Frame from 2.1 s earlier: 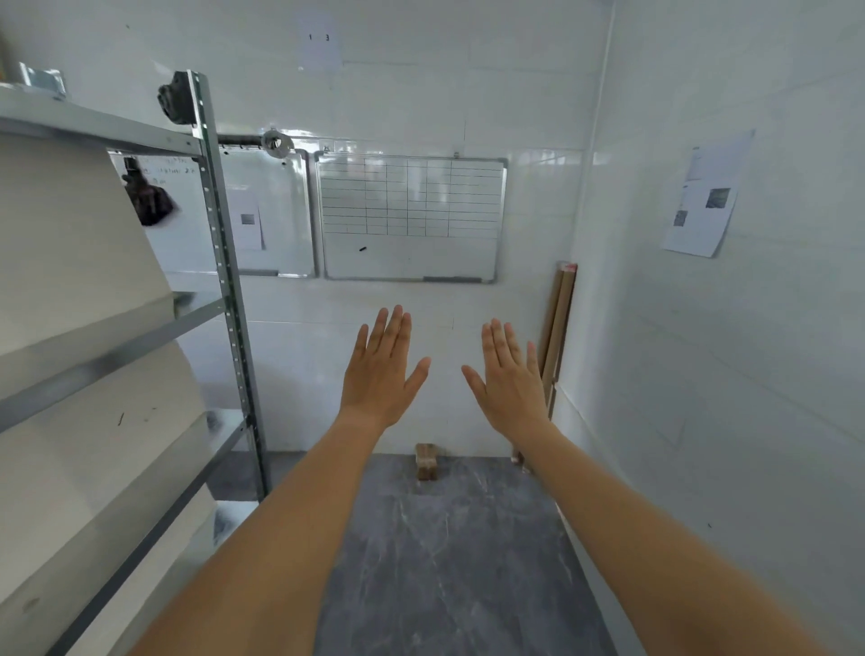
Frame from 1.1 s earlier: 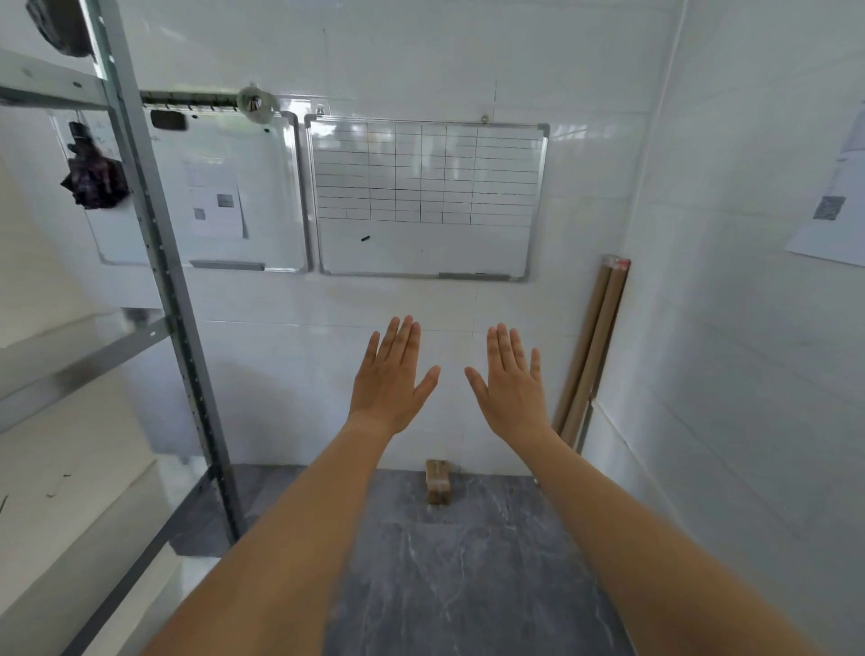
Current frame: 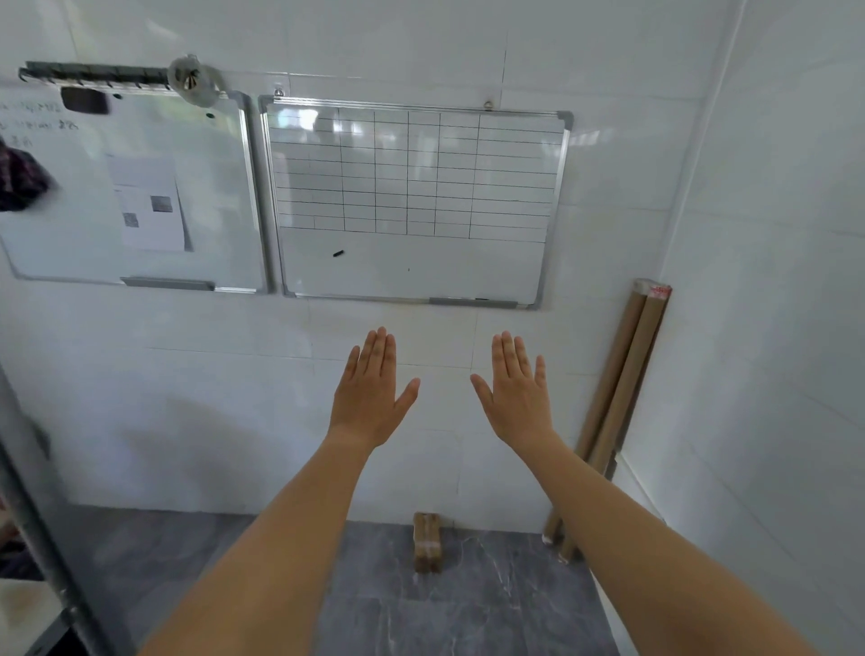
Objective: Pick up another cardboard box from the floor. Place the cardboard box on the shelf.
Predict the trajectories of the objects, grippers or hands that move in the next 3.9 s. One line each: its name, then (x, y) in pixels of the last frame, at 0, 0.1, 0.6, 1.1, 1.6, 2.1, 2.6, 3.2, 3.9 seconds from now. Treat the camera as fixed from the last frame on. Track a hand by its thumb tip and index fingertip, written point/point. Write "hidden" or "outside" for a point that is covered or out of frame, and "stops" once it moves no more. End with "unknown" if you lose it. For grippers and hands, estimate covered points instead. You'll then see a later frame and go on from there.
small taped cardboard box with green 济南 note: (427, 541) (427, 541) (427, 541) (427, 541) (427, 541) (427, 541) (427, 541) (426, 539) (423, 508)
left hand: (414, 377)/(384, 332) (410, 370)/(382, 328) (418, 346)/(396, 317) (419, 380)/(397, 364) (419, 409)/(404, 408) (421, 433)/(408, 438) (418, 505)/(409, 515) (415, 531)/(412, 538) (413, 493)/(414, 504)
right hand: (477, 373)/(503, 335) (470, 362)/(496, 327) (462, 343)/(483, 316) (458, 385)/(469, 367) (442, 421)/(451, 413) (445, 445)/(453, 445) (443, 511)/(450, 515) (433, 530)/(439, 535) (430, 496)/(430, 503)

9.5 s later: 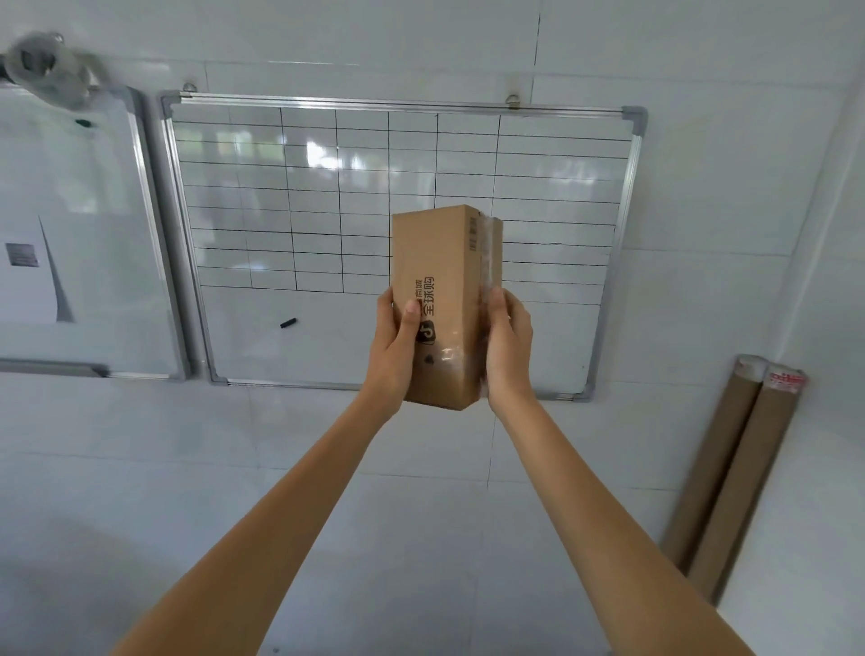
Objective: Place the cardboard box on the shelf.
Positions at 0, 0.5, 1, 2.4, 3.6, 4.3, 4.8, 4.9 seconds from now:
small taped cardboard box with green 济南 note: (446, 307) (449, 316) (455, 328) (457, 337) (459, 335) (432, 343) (459, 402) (457, 410)
left hand: (411, 301)/(410, 291) (397, 308)/(398, 287) (427, 318)/(410, 298) (442, 339)/(422, 317) (374, 330)/(373, 325) (377, 336)/(376, 336) (403, 355)/(416, 350) (408, 355)/(417, 354)
right hand: (490, 280)/(471, 301) (496, 302)/(489, 296) (489, 309)/(496, 305) (492, 333)/(487, 333) (514, 315)/(509, 325) (501, 343)/(499, 356) (471, 384)/(460, 374) (466, 392)/(456, 382)

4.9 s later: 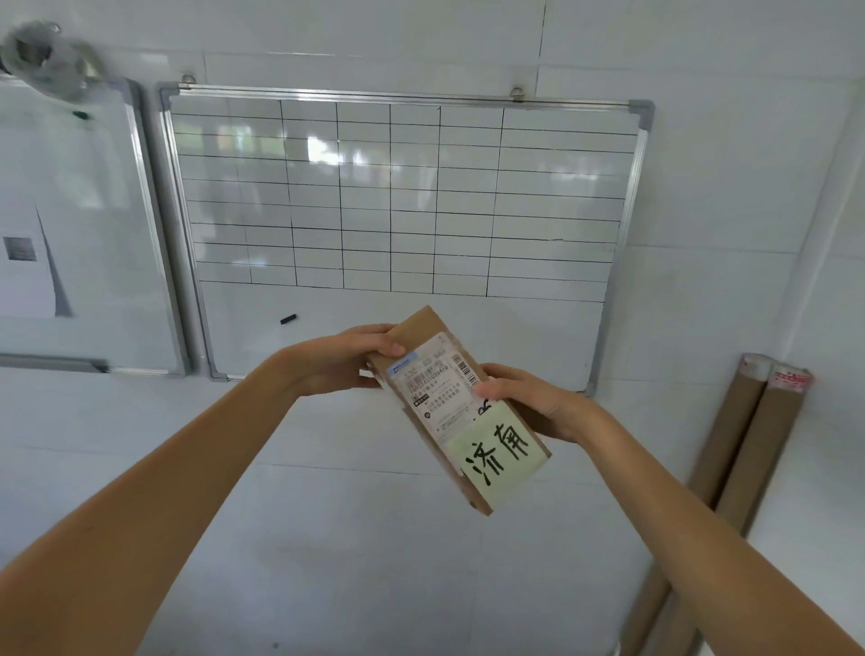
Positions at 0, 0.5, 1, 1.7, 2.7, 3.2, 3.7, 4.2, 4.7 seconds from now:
small taped cardboard box with green 济南 note: (458, 408) (450, 325) (453, 328) (333, 355) (139, 410) outside hidden hidden hidden
left hand: (409, 352)/(418, 351) (421, 280)/(406, 280) (419, 317)/(422, 307) (292, 342)/(298, 328) (78, 396)/(66, 380) outside unknown
right hand: (468, 391)/(457, 380) (466, 312)/(467, 314) (486, 315)/(454, 319) (370, 336)/(338, 347) (185, 369)/(127, 387) outside unknown

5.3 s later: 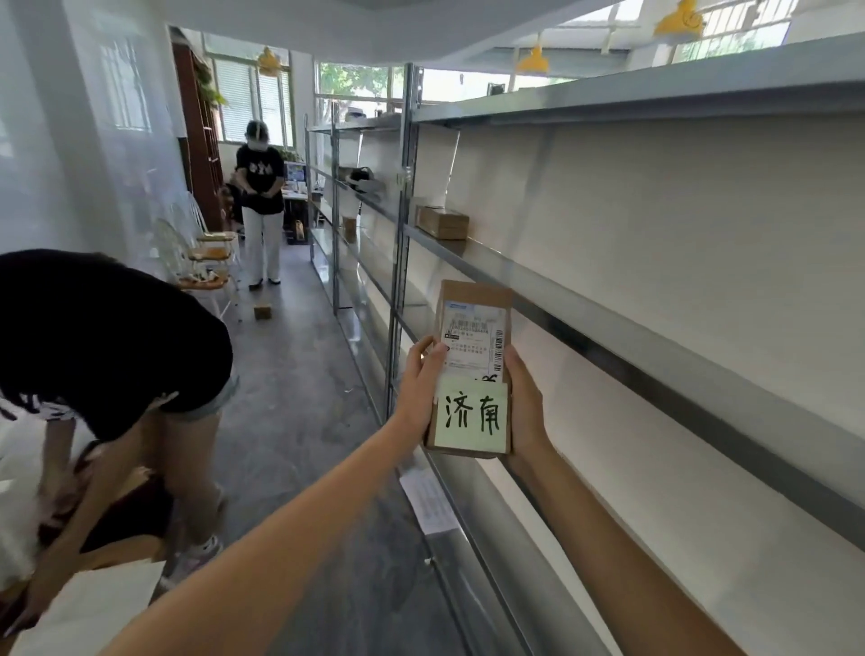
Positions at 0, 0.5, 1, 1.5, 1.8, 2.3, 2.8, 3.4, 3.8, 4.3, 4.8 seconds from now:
small taped cardboard box with green 济南 note: (470, 368) (409, 312) (401, 276) (373, 255) (354, 242) (346, 239) (351, 236) (343, 240) (345, 246) (347, 279) (369, 284)
left hand: (445, 349)/(440, 343) (388, 299)/(389, 295) (386, 264)/(385, 264) (358, 244)/(357, 245) (340, 231)/(340, 232) (335, 230)/(336, 231) (341, 228)/(342, 229) (337, 231)/(342, 233) (342, 236)/(349, 239) (346, 266)/(352, 273) (374, 269)/(376, 282)
right hand: (496, 348)/(477, 355) (425, 291)/(417, 305) (418, 261)/(409, 273) (385, 241)/(381, 252) (365, 228)/(362, 239) (355, 228)/(352, 234) (361, 230)/(358, 232) (350, 232)/(354, 239) (347, 234)/(356, 246) (356, 269)/(360, 282) (383, 267)/(392, 288)

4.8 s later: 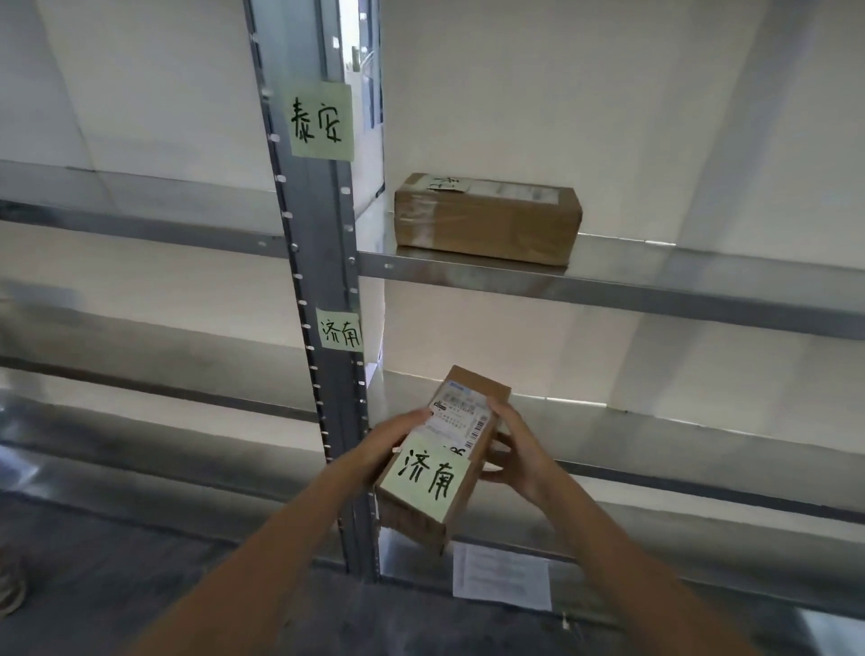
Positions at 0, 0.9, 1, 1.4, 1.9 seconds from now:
small taped cardboard box with green 济南 note: (443, 457) (452, 394) (450, 392) (444, 393) (445, 386)
left hand: (431, 415)/(440, 436) (403, 369)/(412, 378) (407, 369)/(412, 374) (398, 378)/(404, 376) (396, 375)/(390, 377)
right hand: (485, 400)/(475, 419) (480, 386)/(488, 413) (474, 389)/(483, 413) (473, 390)/(480, 408) (479, 388)/(496, 408)

